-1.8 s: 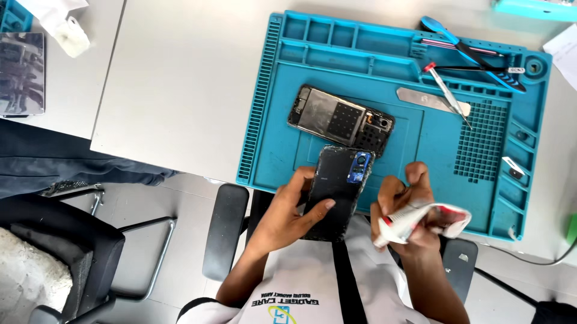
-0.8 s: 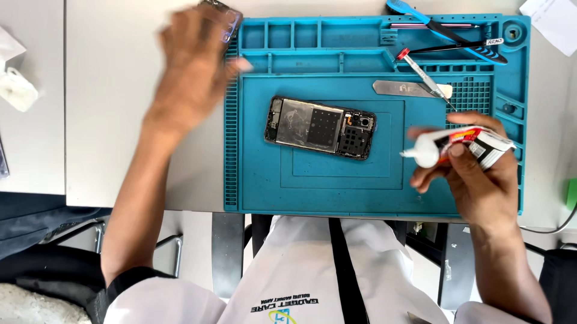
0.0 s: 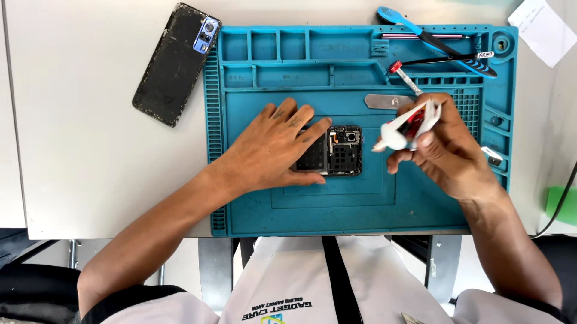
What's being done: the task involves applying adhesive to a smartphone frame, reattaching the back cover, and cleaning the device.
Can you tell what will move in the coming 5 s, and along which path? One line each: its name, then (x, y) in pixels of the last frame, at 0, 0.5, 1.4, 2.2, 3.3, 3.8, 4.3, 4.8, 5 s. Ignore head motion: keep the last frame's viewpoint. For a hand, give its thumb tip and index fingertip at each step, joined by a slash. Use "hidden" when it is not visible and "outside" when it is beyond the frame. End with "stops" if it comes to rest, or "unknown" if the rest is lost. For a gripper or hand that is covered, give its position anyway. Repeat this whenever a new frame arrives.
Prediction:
opened smartphone frame: (319, 149) (318, 153) (320, 152) (320, 150) (317, 150) (317, 149) (309, 151) (304, 150) (304, 150)
white and red glue tube: (409, 126) (393, 112) (392, 109) (391, 122) (388, 143) (386, 150) (376, 156) (358, 156) (352, 155)
left hand: (324, 182)/(324, 121) (318, 187)/(329, 119) (321, 183)/(330, 119) (320, 183)/(330, 120) (324, 184)/(329, 122) (325, 185)/(328, 121) (291, 195)/(298, 125) (248, 184)/(273, 125) (248, 185)/(272, 125)
right hand: (422, 137)/(412, 112) (386, 121)/(382, 102) (387, 112)/(385, 105) (385, 120)/(386, 122) (380, 144)/(379, 142) (380, 150)/(377, 150) (371, 156)/(367, 151) (356, 154)/(354, 154) (352, 153)/(349, 153)

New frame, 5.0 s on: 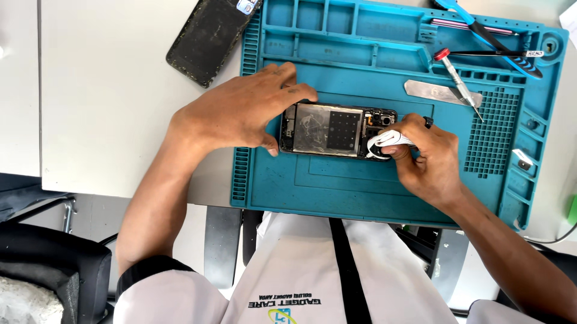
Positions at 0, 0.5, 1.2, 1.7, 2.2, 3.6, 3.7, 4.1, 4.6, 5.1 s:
opened smartphone frame: (337, 131) (336, 132) (330, 131) (324, 128) (320, 132) stops
white and red glue tube: (387, 141) (378, 142) (360, 140) (342, 137) (328, 135) (285, 130) (285, 128) (284, 117) (286, 103) (288, 89)
left hand: (276, 159)/(310, 100) (275, 158)/(309, 100) (271, 159)/(306, 105) (272, 158)/(310, 98) (268, 151)/(298, 89) (276, 142)/(293, 73) (276, 143)/(292, 74) (270, 144)/(286, 78) (270, 144)/(280, 72) (269, 145)/(272, 76)
right hand: (387, 139)/(383, 139) (386, 140)/(374, 137) (375, 137)/(352, 133) (344, 133)/(336, 133) (339, 131)/(322, 130) (281, 130)/(290, 129) (282, 128)/(290, 128) (278, 118)/(287, 118) (278, 103)/(286, 104) (278, 89)/(285, 91)

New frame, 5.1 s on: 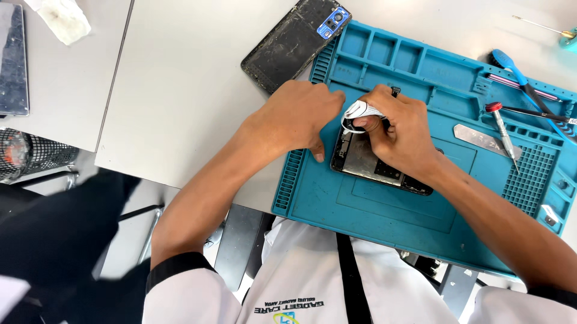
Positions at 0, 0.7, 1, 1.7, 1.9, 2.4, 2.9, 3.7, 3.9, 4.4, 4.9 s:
opened smartphone frame: (379, 163) (379, 163) (379, 163) (390, 162) (392, 161) stops
white and red glue tube: (361, 113) (366, 101) (380, 102) (420, 114) (430, 117) (450, 123) (415, 112) (432, 118) (445, 122) (467, 127) (483, 133)
left hand: (321, 159)/(336, 97) (321, 158)/(331, 100) (322, 158)/(332, 100) (353, 193)/(380, 120) (360, 197)/(392, 123) (357, 199)/(392, 129) (355, 195)/(374, 123) (352, 196)/(371, 125) (357, 194)/(371, 123) (355, 191)/(371, 123) (367, 177)/(373, 126)
right hand: (351, 112)/(356, 114) (358, 99)/(364, 102) (372, 100)/(377, 104) (414, 113)/(421, 116) (424, 118)/(430, 121) (441, 121)/(447, 125) (405, 110)/(411, 115) (423, 114)/(428, 120) (435, 120)/(443, 122) (456, 125)/(463, 128) (475, 129)/(481, 136)

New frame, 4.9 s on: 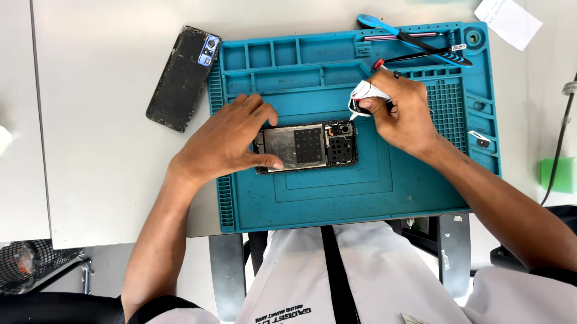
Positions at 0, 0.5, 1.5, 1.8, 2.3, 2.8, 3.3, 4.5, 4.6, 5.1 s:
white and red glue tube: (366, 95) (373, 105) (307, 212) (363, 197) (341, 196) (339, 200) (267, 200) (500, 237) (505, 239) (518, 241)
left hand: (283, 172)/(274, 125) (285, 149)/(276, 123) (293, 203)/(295, 184) (365, 199)/(351, 178) (365, 205)/(342, 183) (365, 217)/(340, 193) (253, 206)/(260, 183) (517, 251)/(498, 226) (526, 258)/(505, 230) (543, 271)/(523, 237)
right hand: (358, 93)/(365, 97) (360, 106)/(366, 110) (453, 137)/(437, 133) (503, 152)/(501, 145) (387, 168)/(379, 167) (370, 181)/(366, 181) (432, 177)/(431, 171) outside outside outside

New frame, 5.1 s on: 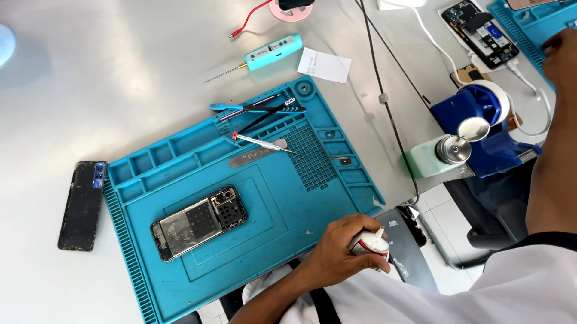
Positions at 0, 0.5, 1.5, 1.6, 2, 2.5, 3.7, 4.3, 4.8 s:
white and red glue tube: (371, 245) (360, 239) (262, 294) (261, 292) (263, 293) (260, 300) outside outside outside
small white glue cap: hidden hidden (260, 269) (260, 267) (260, 270) (254, 291) (3, 306) (8, 299) (8, 299)
turquoise electric glue remover tool: (273, 52) (273, 52) (273, 52) (273, 52) (273, 52) (273, 52) (273, 52) (273, 52) (244, 70)
left hand: (388, 267)/(381, 237) (379, 260)/(365, 231) (281, 304)/(256, 285) (281, 305)/(256, 285) (282, 305)/(258, 285) (282, 319)/(239, 295) (54, 323)/(14, 321) (180, 282)/(132, 242) (134, 234)/(118, 194)

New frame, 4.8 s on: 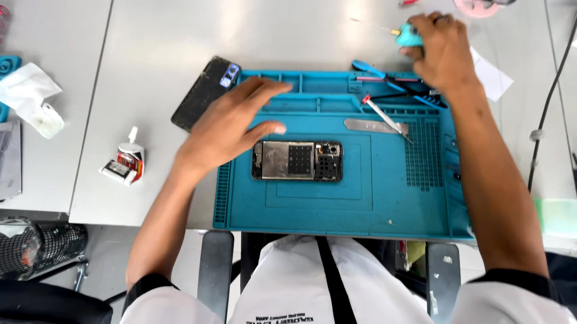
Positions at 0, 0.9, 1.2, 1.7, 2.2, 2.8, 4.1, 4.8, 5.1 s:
turquoise electric glue remover tool: (413, 35) (393, 163) (391, 221) (389, 257) (369, 222) (311, 216) (256, 223) (276, 197) (281, 195)
left hand: (286, 129)/(289, 87) (308, 154)/(303, 165) (318, 197)/(303, 206) (260, 238)/(255, 237) (341, 247)/(343, 166) (327, 217)/(320, 199) (279, 231)/(272, 207) (301, 183)/(318, 179) (319, 180)/(330, 179)
right hand: (407, 49)/(411, 21) (382, 176)/(386, 150) (383, 246)/(386, 201) (395, 278)/(386, 231) (360, 241)/(372, 207) (381, 220)/(385, 210) unknown

